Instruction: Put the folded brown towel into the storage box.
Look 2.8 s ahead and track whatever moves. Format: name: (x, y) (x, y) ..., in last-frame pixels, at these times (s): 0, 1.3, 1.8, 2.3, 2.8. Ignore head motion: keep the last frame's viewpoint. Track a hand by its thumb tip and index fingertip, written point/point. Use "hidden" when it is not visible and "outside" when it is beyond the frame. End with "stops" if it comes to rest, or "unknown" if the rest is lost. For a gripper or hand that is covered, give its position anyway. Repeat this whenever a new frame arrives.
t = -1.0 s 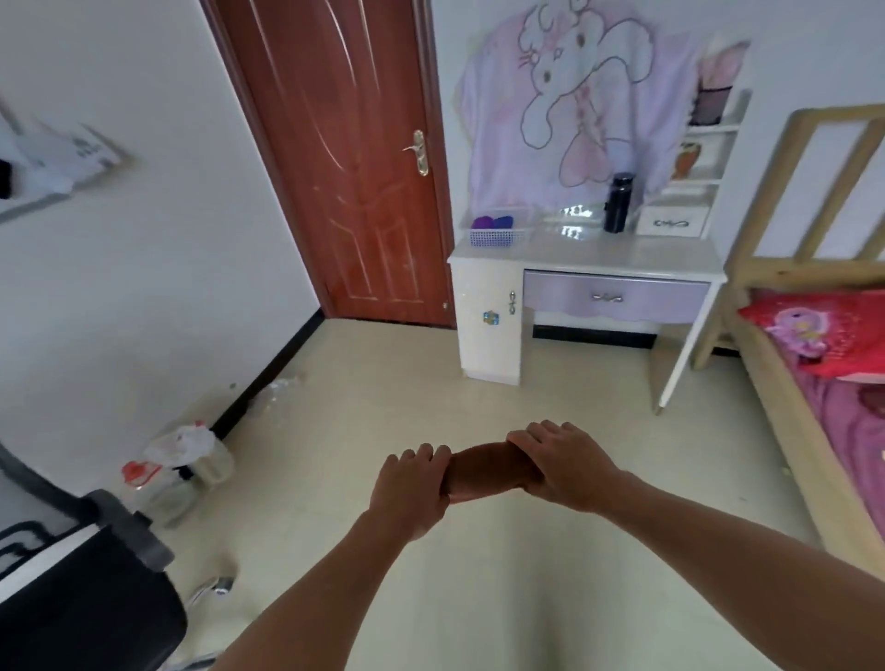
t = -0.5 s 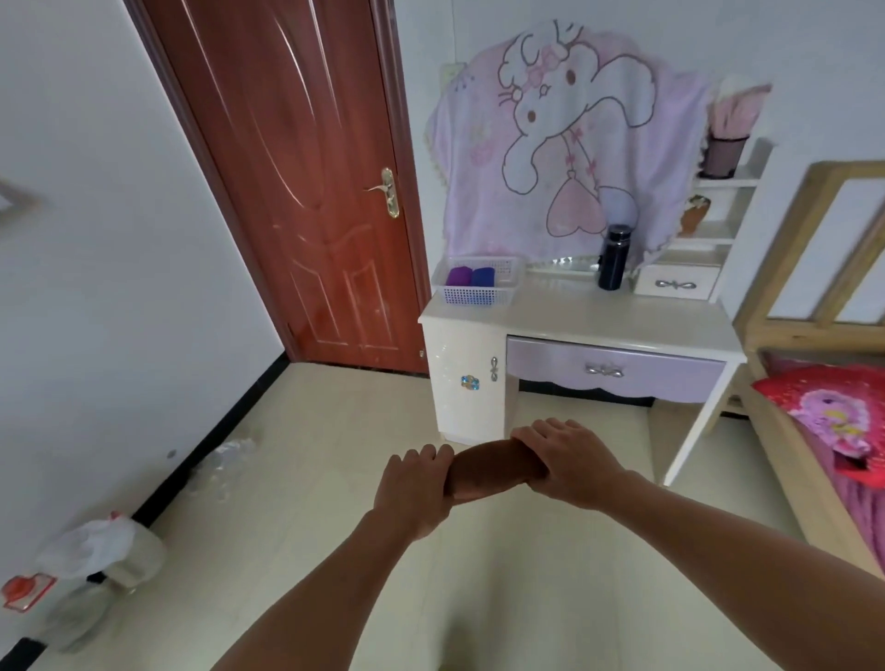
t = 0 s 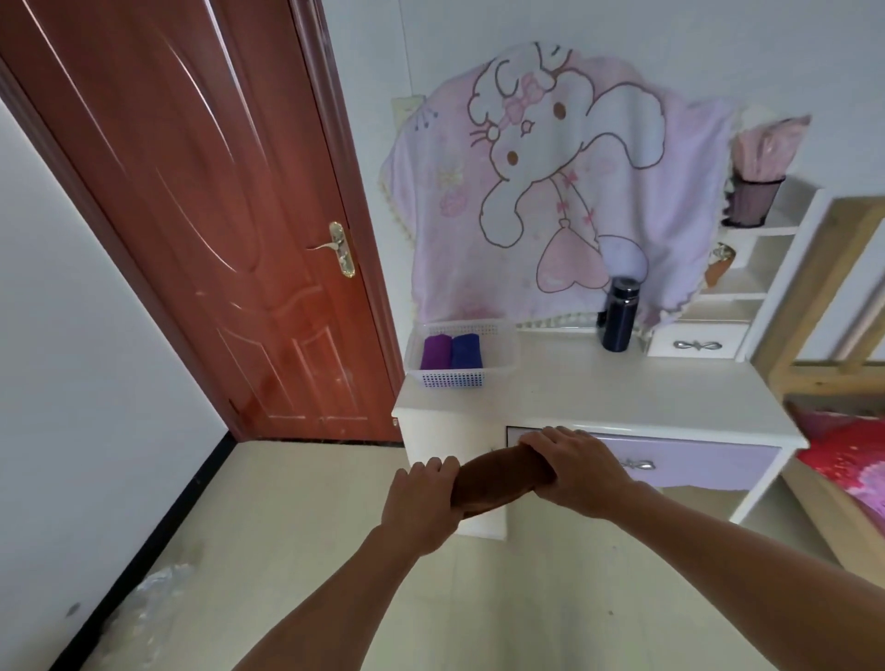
folded brown towel: (499, 477) (496, 337) (494, 351) (492, 355) (494, 358)
left hand: (456, 497)/(453, 472) (490, 357)/(479, 353) (486, 355)/(488, 357) (497, 363)/(495, 374) (445, 361)/(445, 364)
right hand: (530, 486)/(520, 445) (500, 318)/(492, 314) (495, 335)/(491, 338) (499, 349)/(485, 342) (503, 374)/(488, 346)

